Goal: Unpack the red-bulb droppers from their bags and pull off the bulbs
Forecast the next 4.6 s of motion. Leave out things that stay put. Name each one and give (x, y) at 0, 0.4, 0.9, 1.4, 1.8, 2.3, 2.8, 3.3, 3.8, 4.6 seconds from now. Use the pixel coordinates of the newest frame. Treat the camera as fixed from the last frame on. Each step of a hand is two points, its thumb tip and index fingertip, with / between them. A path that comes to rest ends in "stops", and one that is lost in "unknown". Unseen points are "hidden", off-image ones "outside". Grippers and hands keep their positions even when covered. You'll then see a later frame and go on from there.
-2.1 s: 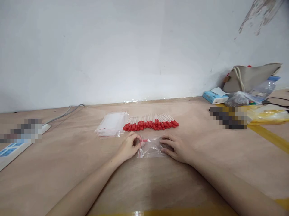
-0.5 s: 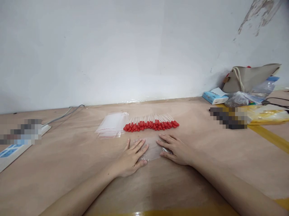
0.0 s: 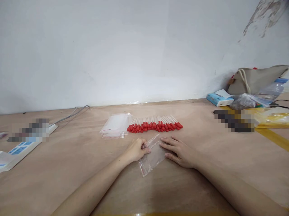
clear zip bag: (152, 156) (116, 122) (117, 124) (115, 124) (115, 124) (115, 124) hidden hidden hidden hidden
red rubber bulb: hidden hidden hidden (129, 128) (130, 123) (144, 142) (143, 144) (143, 147) (131, 137) (138, 135)
glass dropper tube: hidden hidden hidden hidden (134, 117) (153, 139) (153, 145) (154, 148) (154, 135) (149, 140)
left hand: (151, 150)/(147, 149) (112, 120)/(107, 118) (124, 132)/(123, 126) (131, 129)/(131, 127) (130, 127)/(129, 126) (141, 144)/(143, 143) (146, 145)/(147, 145) (145, 147)/(143, 151) (130, 139)/(134, 133) (132, 138)/(132, 135)
right hand: (167, 156)/(159, 144) (167, 156)/(160, 144) (167, 156)/(159, 145) (157, 148)/(154, 143) (156, 143)/(152, 141) (153, 144)/(149, 137) (152, 146)/(150, 145) (152, 148)/(151, 149) (158, 139)/(151, 133) (149, 147)/(147, 141)

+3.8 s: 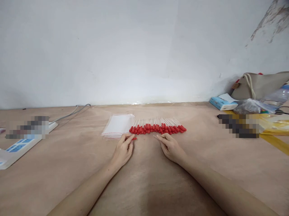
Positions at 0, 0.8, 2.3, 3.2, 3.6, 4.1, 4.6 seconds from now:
red rubber bulb: (134, 139) (142, 137) stops
glass dropper tube: (158, 137) (153, 143) stops
red rubber bulb: hidden hidden (148, 147) (139, 148) (131, 136) (134, 140) hidden
glass dropper tube: hidden hidden (158, 148) (162, 143) (158, 138) (154, 142) (153, 142)
left hand: (133, 141)/(137, 134) (134, 140)/(135, 136) (147, 151)/(149, 143) (140, 149)/(142, 147) (131, 138)/(134, 134) (136, 142)/(137, 137) (142, 127)/(139, 128)
right hand: (162, 142)/(154, 135) (152, 150)/(150, 143) (157, 149)/(154, 147) (163, 145)/(157, 142) (162, 139)/(159, 139) (154, 145)/(153, 144) (156, 143)/(155, 141)

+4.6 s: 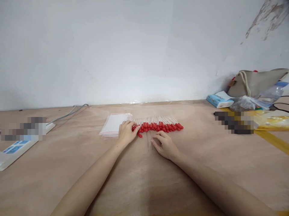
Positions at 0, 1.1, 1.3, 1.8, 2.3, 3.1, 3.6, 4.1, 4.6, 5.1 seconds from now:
red rubber bulb: (134, 127) (145, 144) (145, 145) (146, 148) (146, 151) (130, 138) (131, 136) hidden hidden hidden
glass dropper tube: hidden (155, 144) (156, 146) (156, 148) (156, 151) (161, 139) (157, 138) (151, 140) stops
left hand: (139, 126)/(137, 127) (141, 146)/(144, 145) (144, 147)/(147, 142) (146, 149)/(147, 147) (144, 150)/(145, 152) (129, 141)/(133, 138) (133, 137)/(133, 135) (139, 138)/(138, 137) (147, 127)/(145, 124) (138, 125)/(137, 122)
right hand: (153, 141)/(152, 139) (154, 146)/(150, 138) (153, 146)/(149, 142) (154, 147)/(151, 146) (154, 149)/(152, 149) (161, 140)/(156, 137) (158, 138)/(153, 139) (150, 149)/(149, 142) (154, 143)/(154, 141) (156, 141)/(155, 140)

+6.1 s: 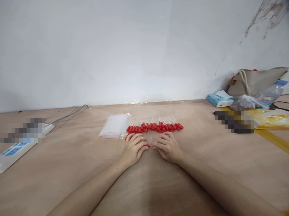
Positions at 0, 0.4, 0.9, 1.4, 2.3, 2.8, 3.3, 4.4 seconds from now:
red rubber bulb: (147, 146) (146, 151) (146, 150) (136, 141) (124, 136) stops
glass dropper tube: (156, 146) (157, 151) (157, 150) (159, 139) (152, 142) (153, 142) (153, 142) hidden
red rubber bulb: hidden hidden hidden hidden hidden (143, 127) (146, 126) (145, 144)
glass dropper tube: hidden hidden hidden hidden hidden hidden (152, 120) (155, 145)
left hand: (148, 147)/(148, 145) (146, 150)/(147, 151) (145, 149)/(146, 151) (134, 141)/(137, 140) (123, 136)/(123, 134) (147, 129)/(147, 125) (150, 126)/(150, 126) (144, 147)/(147, 141)
right hand: (155, 147)/(151, 145) (155, 150)/(150, 148) (158, 148)/(151, 149) (162, 140)/(156, 137) (154, 142)/(151, 140) (156, 141)/(154, 141) (159, 139)/(158, 141) (154, 147)/(151, 144)

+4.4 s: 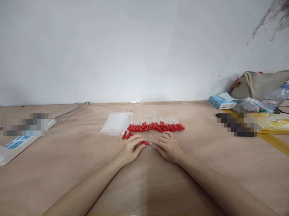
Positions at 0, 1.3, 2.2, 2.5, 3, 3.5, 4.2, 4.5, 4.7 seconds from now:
red rubber bulb: (145, 143) (145, 150) (125, 133) hidden hidden hidden hidden hidden hidden
glass dropper tube: (155, 144) (156, 151) (156, 139) (154, 140) (154, 140) hidden hidden hidden hidden
red rubber bulb: hidden hidden hidden hidden (130, 127) (145, 138) (148, 145) (148, 147) (148, 148)
glass dropper tube: hidden hidden hidden hidden hidden (154, 137) (158, 146) (158, 147) (158, 149)
left hand: (144, 146)/(148, 140) (144, 150)/(146, 151) (126, 134)/(125, 132) (133, 129)/(131, 127) (132, 126)/(129, 129) (141, 138)/(142, 139) (150, 146)/(149, 145) (149, 148)/(148, 148) (147, 149)/(149, 150)
right hand: (155, 146)/(151, 143) (157, 151)/(155, 150) (155, 141)/(156, 138) (153, 145)/(155, 137) (156, 141)/(157, 137) (158, 141)/(158, 129) (156, 146)/(153, 145) (156, 147)/(153, 146) (157, 149)/(151, 148)

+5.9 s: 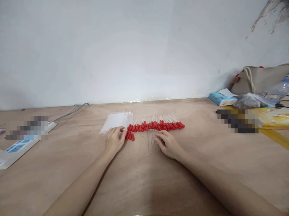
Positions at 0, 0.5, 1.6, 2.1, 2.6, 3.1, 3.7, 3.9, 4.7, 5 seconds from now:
red rubber bulb: hidden (130, 128) (147, 143) (148, 147) (148, 147) (129, 134) (123, 133) stops
glass dropper tube: hidden hidden (158, 143) (158, 147) (159, 147) (162, 135) (158, 139) stops
red-bulb glass dropper: hidden hidden hidden hidden hidden hidden hidden (131, 124) (130, 124) (133, 116)
left hand: (126, 131)/(125, 129) (134, 128)/(132, 129) (147, 147)/(148, 141) (146, 146)/(146, 147) (147, 146)/(147, 147) (129, 138)/(132, 133) (125, 133)/(125, 131) (122, 132)/(122, 130) (130, 123)/(127, 127) (131, 119)/(128, 123)
right hand: (157, 139)/(154, 137) (161, 138)/(156, 136) (157, 143)/(154, 140) (158, 148)/(154, 146) (157, 148)/(155, 148) (167, 138)/(161, 133) (158, 143)/(158, 137) (156, 147)/(157, 137) (162, 139)/(157, 132) (163, 138)/(160, 128)

